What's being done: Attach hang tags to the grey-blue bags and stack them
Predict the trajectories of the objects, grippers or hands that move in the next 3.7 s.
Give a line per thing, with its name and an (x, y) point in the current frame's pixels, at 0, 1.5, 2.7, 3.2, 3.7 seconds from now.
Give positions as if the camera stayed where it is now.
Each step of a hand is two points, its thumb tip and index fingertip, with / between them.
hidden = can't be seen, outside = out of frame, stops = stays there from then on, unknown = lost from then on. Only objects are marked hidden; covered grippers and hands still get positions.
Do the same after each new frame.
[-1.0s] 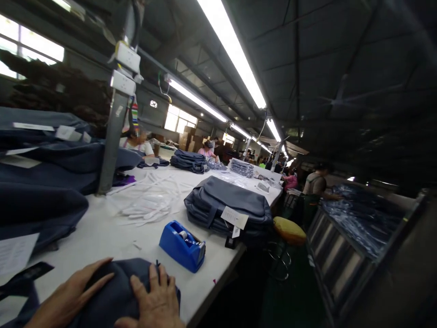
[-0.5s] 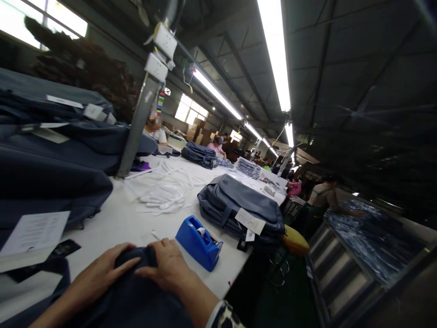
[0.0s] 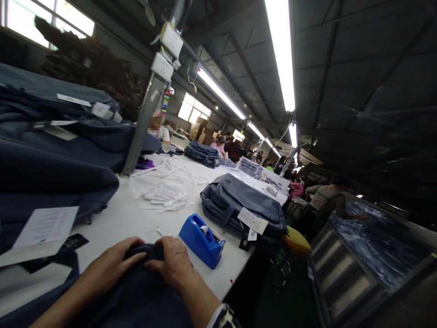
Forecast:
grey-blue bag: (133, 299) outside outside (113, 284) (127, 274)
right hand: (141, 266)/(154, 245) (159, 277)/(164, 255) (156, 284)/(145, 291) (137, 286)/(154, 270) (141, 282)/(156, 259)

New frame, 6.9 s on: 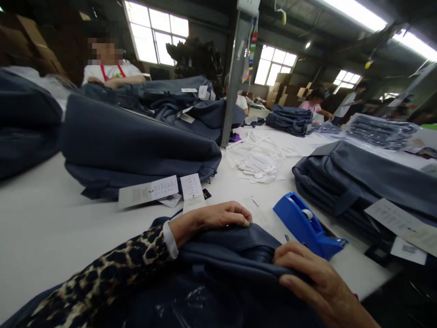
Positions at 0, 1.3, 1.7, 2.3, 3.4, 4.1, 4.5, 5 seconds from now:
grey-blue bag: (195, 287) hidden hidden outside outside outside outside outside

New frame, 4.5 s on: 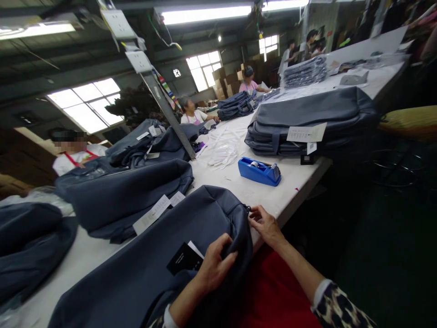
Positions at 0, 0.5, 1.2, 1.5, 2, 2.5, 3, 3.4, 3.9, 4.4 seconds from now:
grey-blue bag: (157, 264) (162, 266) (163, 268) (163, 264) (168, 265) (177, 268) (162, 293) (136, 327) outside outside
left hand: (234, 250)/(230, 253) (237, 259)/(237, 259) (247, 258)/(245, 265) (247, 258)/(248, 234) (248, 258)/(249, 233) (241, 278)/(242, 248) (213, 294)/(236, 260) (199, 300)/(219, 272) (179, 310)/(202, 280) (123, 295)/(117, 260)
right hand: (249, 218)/(249, 213) (252, 213)/(253, 216) (246, 225)/(251, 236) (247, 225)/(254, 231) (259, 242)/(258, 256) (246, 249)/(244, 263) (252, 243)/(242, 231) (227, 244)/(228, 244) (232, 271)/(221, 249) (187, 241)/(190, 237)

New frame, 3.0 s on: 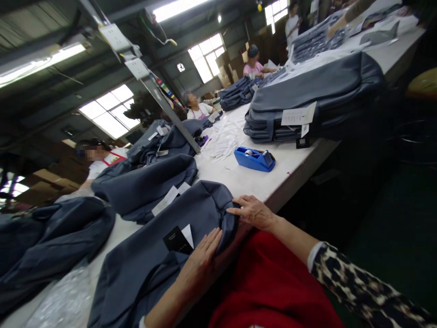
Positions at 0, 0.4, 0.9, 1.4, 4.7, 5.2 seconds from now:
grey-blue bag: (164, 251) (146, 268) (134, 274) (87, 289) (133, 273) (150, 246)
left hand: (205, 256)/(222, 232) (191, 257)/(203, 238) (175, 261)/(189, 242) (134, 246)/(125, 223) (56, 253)/(72, 257) (29, 245)/(36, 253)
right hand: (238, 220)/(229, 211) (214, 220)/(217, 221) (217, 239)/(207, 222) (176, 214)/(179, 212) (156, 221)/(172, 212) (168, 190)/(179, 176)

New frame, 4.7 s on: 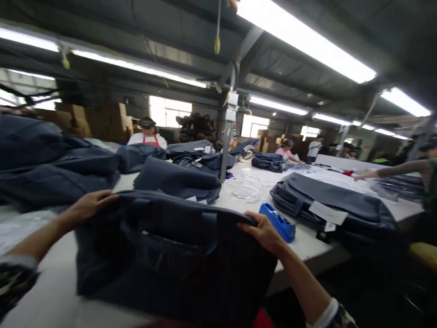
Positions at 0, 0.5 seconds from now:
grey-blue bag: (174, 260) (205, 243)
left hand: (123, 194)/(114, 204) (125, 177)/(113, 185)
right hand: (240, 227)/(241, 227) (249, 209)/(251, 202)

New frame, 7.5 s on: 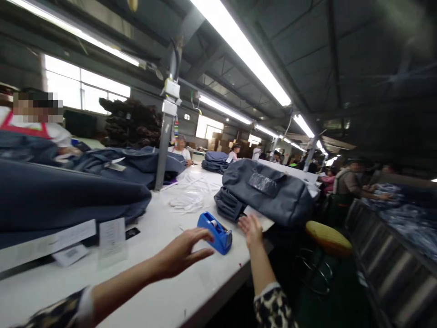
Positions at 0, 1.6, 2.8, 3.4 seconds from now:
black and white hang tag set: (115, 241) (115, 241) (122, 254) outside
right hand: (251, 208)/(249, 211) (121, 290)/(125, 291) (121, 293)/(125, 292) (125, 289)/(130, 287)

